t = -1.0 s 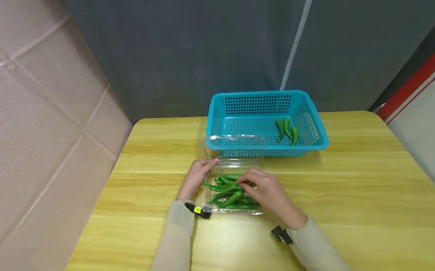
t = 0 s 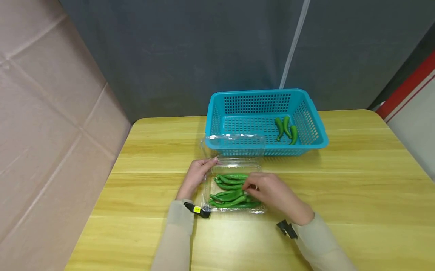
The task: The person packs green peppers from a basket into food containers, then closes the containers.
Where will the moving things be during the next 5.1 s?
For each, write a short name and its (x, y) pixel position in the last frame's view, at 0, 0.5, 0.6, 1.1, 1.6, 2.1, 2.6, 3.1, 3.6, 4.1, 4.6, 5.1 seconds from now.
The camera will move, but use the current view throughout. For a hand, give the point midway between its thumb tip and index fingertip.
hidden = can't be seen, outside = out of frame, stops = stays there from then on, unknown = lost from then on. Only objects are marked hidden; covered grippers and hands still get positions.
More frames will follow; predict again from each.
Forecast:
right hand: (244, 192) (247, 196) (248, 197) (248, 198) (248, 198) (246, 196) (249, 187) (263, 176) (272, 169) (281, 164) (287, 158) (292, 150)

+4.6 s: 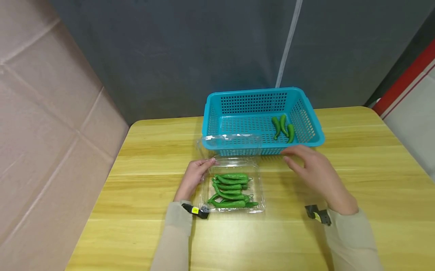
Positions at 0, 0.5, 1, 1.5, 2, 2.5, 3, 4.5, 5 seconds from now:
right hand: (284, 156) (289, 149) (282, 147) (282, 138) (279, 133) (279, 133) (281, 137) (285, 128) (282, 126)

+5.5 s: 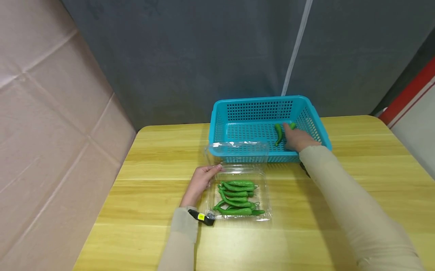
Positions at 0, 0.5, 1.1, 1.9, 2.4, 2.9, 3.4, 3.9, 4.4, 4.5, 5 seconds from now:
thick green pepper: hidden (282, 129) (283, 124) (278, 118) (279, 119) (280, 126) (283, 136) (285, 142) (277, 148) (274, 149) (266, 154)
right hand: (287, 133) (284, 130) (283, 123) (277, 117) (277, 117) (277, 124) (281, 134) (285, 142) (276, 147) (273, 148) (264, 154)

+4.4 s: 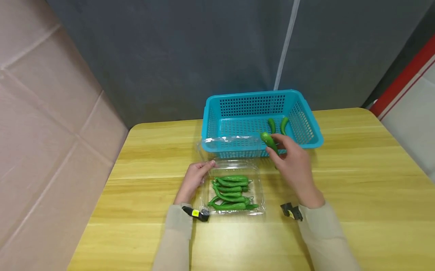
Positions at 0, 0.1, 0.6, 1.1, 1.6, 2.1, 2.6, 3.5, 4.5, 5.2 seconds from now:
thick green pepper: (271, 144) (268, 145) (260, 150) (247, 161) (240, 166) (235, 175) (232, 176) (230, 179) stops
right hand: (270, 143) (267, 144) (258, 150) (243, 162) (237, 166) (235, 176) (233, 176) stops

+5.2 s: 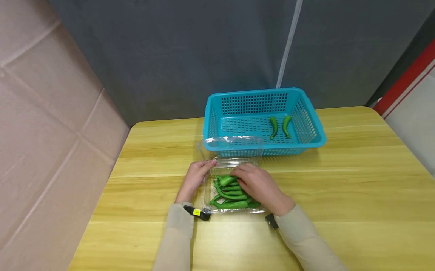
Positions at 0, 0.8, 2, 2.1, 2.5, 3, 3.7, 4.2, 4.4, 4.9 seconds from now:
right hand: (234, 178) (235, 167) (272, 144) (275, 143) (283, 139) (284, 140) (283, 138) (283, 131) (282, 130) (280, 129)

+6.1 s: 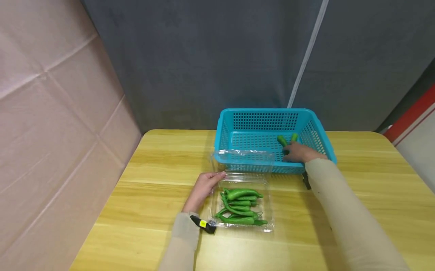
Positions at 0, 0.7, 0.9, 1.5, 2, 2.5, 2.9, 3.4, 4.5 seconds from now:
dark green pepper: (284, 144) (281, 147) (282, 148) (281, 153) (285, 147) (286, 145) (291, 142) (295, 136) (293, 140)
right hand: (284, 155) (285, 157) (286, 159) (290, 155) (289, 149) (291, 148) (295, 146) (298, 139) (291, 138)

